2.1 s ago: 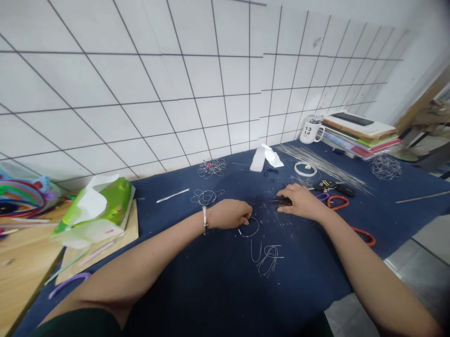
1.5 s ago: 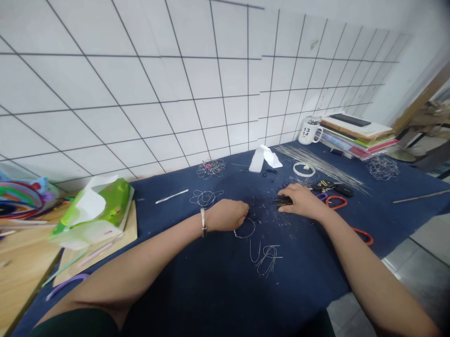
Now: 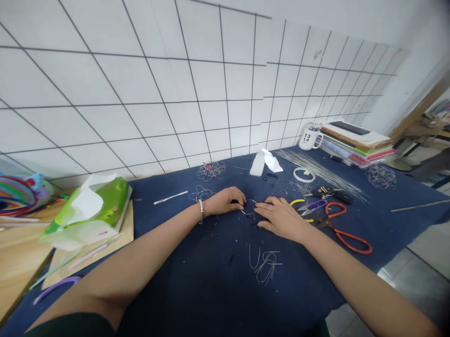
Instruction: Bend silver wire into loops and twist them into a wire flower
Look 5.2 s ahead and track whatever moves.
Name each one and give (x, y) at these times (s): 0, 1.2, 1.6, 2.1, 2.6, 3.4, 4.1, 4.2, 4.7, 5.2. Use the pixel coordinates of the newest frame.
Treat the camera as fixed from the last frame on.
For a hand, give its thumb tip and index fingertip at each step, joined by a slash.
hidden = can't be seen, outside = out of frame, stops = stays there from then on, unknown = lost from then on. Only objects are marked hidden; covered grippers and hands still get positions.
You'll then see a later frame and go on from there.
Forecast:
U-shaped silver wire piece: (255, 257) (255, 257) (255, 260) (250, 205) (250, 202) (272, 198) (277, 201) (277, 202) (278, 202) (273, 197)
yellow-handled pliers: (295, 208) (295, 208) (288, 210) (292, 211) (287, 205) (288, 192) (283, 193) stops
left hand: (244, 209)/(244, 208) (251, 235)/(254, 234) (253, 261)/(250, 262) (246, 206)/(255, 203) (248, 200)/(257, 197) (271, 199)/(274, 199) (277, 198)/(276, 202) (277, 198)/(274, 201) (276, 197)/(276, 201) (272, 192)/(271, 195)
right hand: (261, 224)/(254, 211) (271, 219)/(268, 218) (283, 213)/(281, 206) (293, 218)/(290, 202) (289, 210)/(286, 204) (278, 200)/(280, 195) (278, 202)/(279, 198) (278, 202)/(278, 197) (279, 201)/(279, 198) (280, 197)/(278, 193)

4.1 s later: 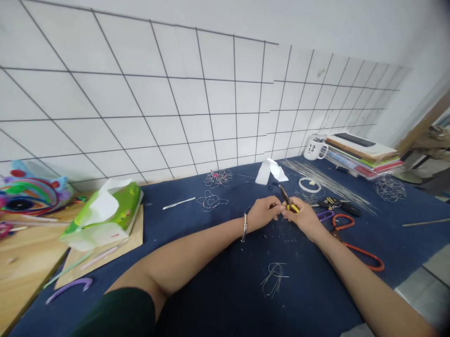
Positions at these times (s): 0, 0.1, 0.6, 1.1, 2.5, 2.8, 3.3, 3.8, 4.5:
U-shaped silver wire piece: (283, 211) (282, 211) (284, 212) (279, 206) (268, 202) stops
left hand: (283, 208)/(282, 211) (283, 207)/(280, 211) (283, 207)/(282, 210) (278, 201)/(277, 204) (267, 196)/(267, 197) stops

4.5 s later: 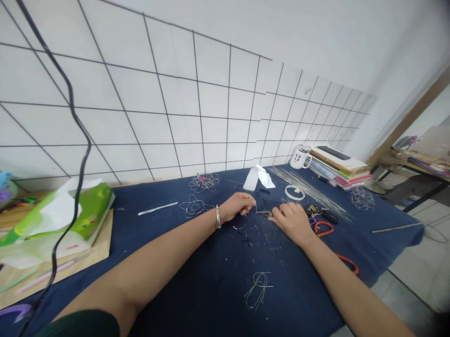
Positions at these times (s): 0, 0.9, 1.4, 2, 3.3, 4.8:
right hand: (273, 219)/(275, 212) (272, 220)/(275, 213) (273, 219)/(275, 213) (272, 220)/(276, 215) (273, 226)/(277, 224) (273, 225)/(275, 219)

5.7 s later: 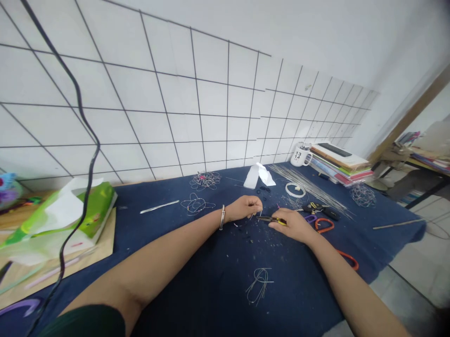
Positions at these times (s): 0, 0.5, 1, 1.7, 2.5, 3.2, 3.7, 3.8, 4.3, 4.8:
yellow-handled pliers: (276, 220) (276, 213) (269, 215) (269, 216) (269, 216) (270, 215) (271, 218) stops
left hand: (262, 208)/(260, 211) (260, 203)/(259, 206) stops
right hand: (273, 225)/(273, 221) (274, 217)/(276, 211) (271, 220)/(273, 214) (270, 220)/(271, 215) (270, 220)/(275, 217) stops

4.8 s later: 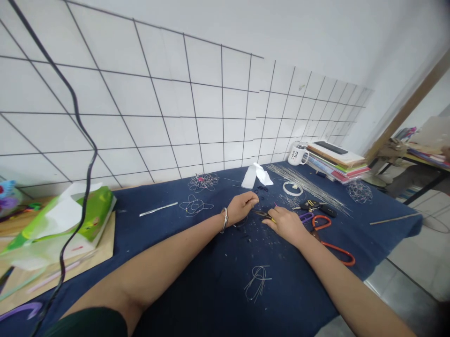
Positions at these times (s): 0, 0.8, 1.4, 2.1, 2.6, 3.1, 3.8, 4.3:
U-shaped silver wire piece: (256, 207) (255, 204) (256, 202) (256, 202) (247, 199) (241, 199) (240, 203) (241, 204)
left hand: (256, 200)/(257, 204) (256, 199)/(257, 202) (257, 200)/(257, 201) (256, 199)/(256, 202) (247, 196)/(247, 197) (240, 195)/(242, 193) (237, 202)/(243, 201) (237, 203)/(244, 200)
right hand: (266, 221)/(272, 218) (270, 214)/(275, 215) (272, 212)/(277, 215) (271, 213)/(276, 216) (270, 214)/(275, 217) (271, 216)/(275, 216) (271, 217)/(275, 216) (266, 218)/(269, 213)

